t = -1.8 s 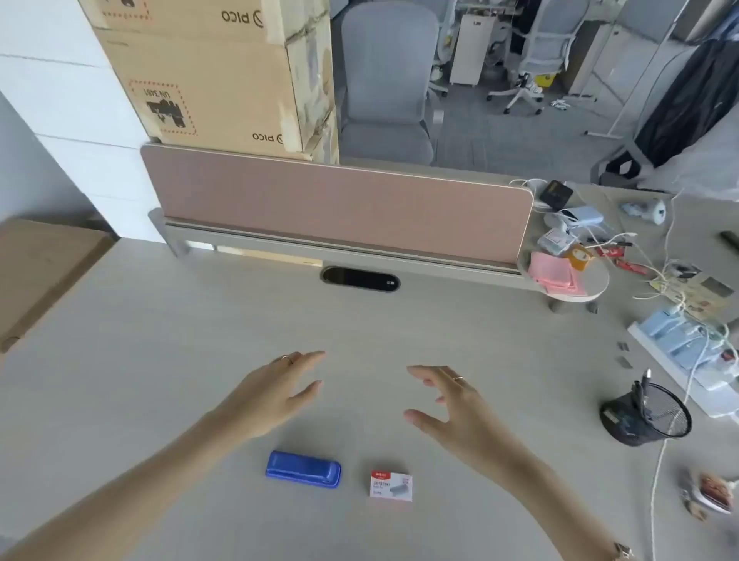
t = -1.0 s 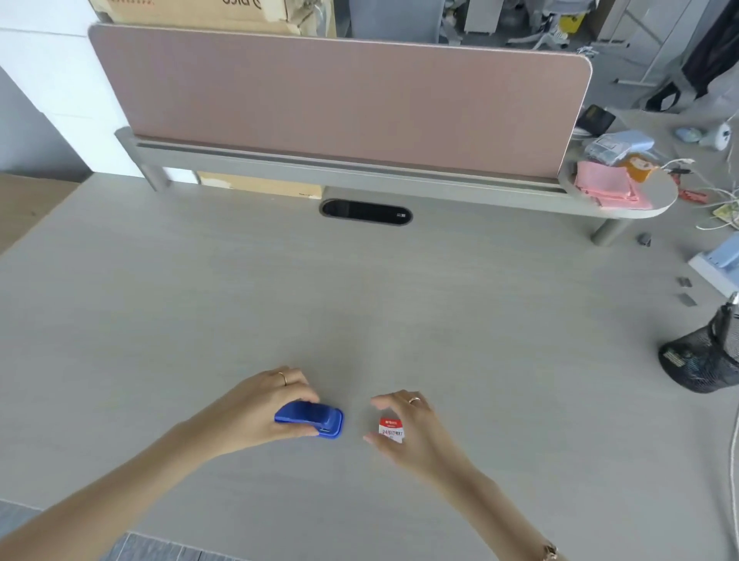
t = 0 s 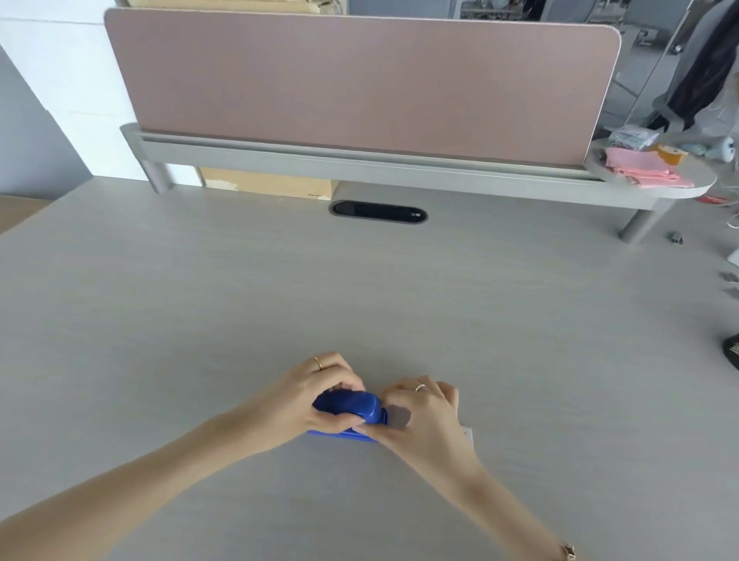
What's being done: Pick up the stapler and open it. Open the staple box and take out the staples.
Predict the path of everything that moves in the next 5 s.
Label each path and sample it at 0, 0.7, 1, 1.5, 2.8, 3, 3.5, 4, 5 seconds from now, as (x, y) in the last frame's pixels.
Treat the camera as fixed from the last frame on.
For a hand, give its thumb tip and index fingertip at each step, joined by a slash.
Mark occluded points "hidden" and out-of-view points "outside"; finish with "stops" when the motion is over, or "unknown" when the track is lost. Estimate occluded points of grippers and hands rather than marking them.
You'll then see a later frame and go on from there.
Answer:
blue stapler: (348, 414) (321, 448) (306, 462) (287, 459) outside stops
red and white staple box: (468, 437) hidden hidden hidden (462, 468) (463, 466) (461, 460) (458, 450) (451, 457)
strip of metal staples: hidden hidden hidden hidden hidden (422, 438) (422, 438) (421, 439) (419, 417)
left hand: (358, 418)/(362, 400) (340, 389)/(344, 376) (304, 379)/(318, 346) (225, 401)/(225, 383) (436, 462)/(427, 423) (417, 457)/(408, 426) (419, 447)/(416, 427) (423, 424)/(406, 426) (423, 395)/(412, 406)
right hand: (355, 420)/(377, 412) (369, 417)/(370, 406) (367, 416)/(370, 404) (371, 417)/(374, 405) (462, 461)/(468, 428) (477, 462)/(484, 428) (467, 455)/(474, 416) (470, 457)/(474, 419) (416, 454)/(432, 424)

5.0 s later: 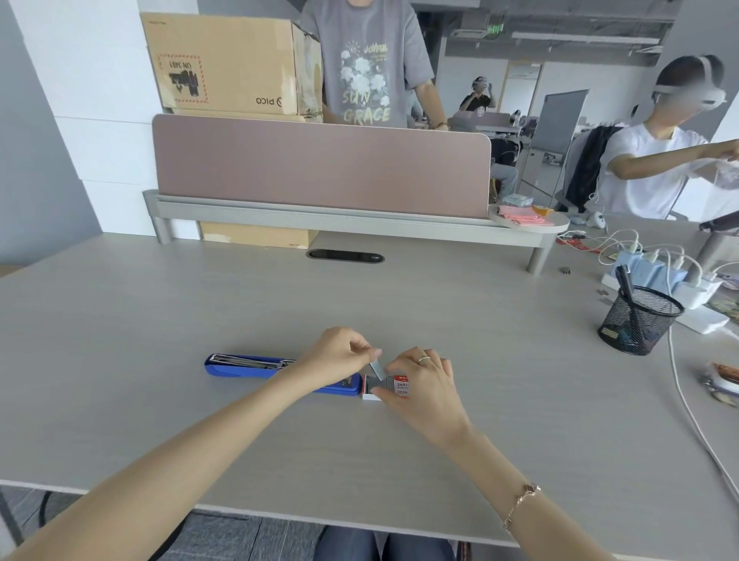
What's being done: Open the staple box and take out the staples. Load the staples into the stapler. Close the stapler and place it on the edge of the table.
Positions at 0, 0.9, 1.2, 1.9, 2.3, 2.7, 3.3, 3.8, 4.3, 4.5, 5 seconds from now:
blue stapler: (277, 369) (277, 369) (277, 369) (277, 369) (277, 369) (279, 375) (265, 377) (286, 370) (303, 373) stops
red and white staple box: (400, 386) (432, 387) stops
strip of metal staples: (376, 369) (360, 365) (343, 365) (340, 364) (338, 367) (336, 368) (336, 368) (336, 368) hidden hidden hidden
left hand: (379, 348)/(371, 362) (357, 370)/(355, 362) (336, 365)/(336, 360) (331, 367)/(330, 364) (326, 367)/(328, 363) (254, 380)/(259, 360) (223, 351)/(231, 340) (303, 336)/(302, 330) (324, 369)/(329, 355) (322, 371)/(327, 355) (310, 374)/(317, 360)
right hand: (374, 385)/(386, 371) (367, 369)/(373, 362) (348, 364)/(352, 358) (344, 360)/(346, 356) (344, 368)/(348, 362) (345, 384)/(353, 374) (345, 386)/(351, 379) (347, 386)/(355, 381) (347, 386)/(355, 382) (342, 378)/(350, 367) (343, 362)/(342, 351)

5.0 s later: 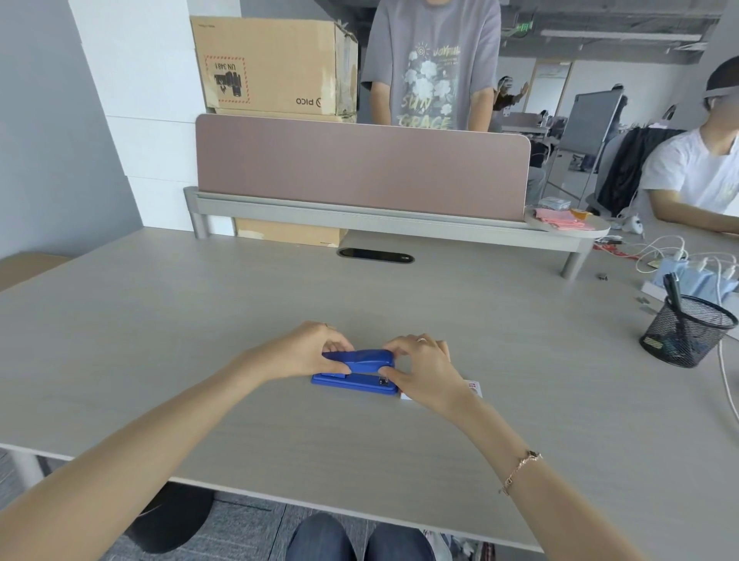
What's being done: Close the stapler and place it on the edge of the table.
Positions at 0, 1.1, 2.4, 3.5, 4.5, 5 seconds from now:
blue stapler: (357, 371) (356, 373) (364, 339) (410, 268) (411, 259) (412, 260)
left hand: (349, 371)/(356, 357) (344, 370)/(350, 353) (343, 343)/(345, 334) (397, 271)/(396, 267) (402, 263)/(402, 256) (400, 265)/(402, 255)
right hand: (382, 361)/(381, 350) (381, 375)/(387, 358) (386, 353)/(397, 346) (426, 279)/(433, 277) (425, 270)/(431, 266) (426, 271)/(435, 269)

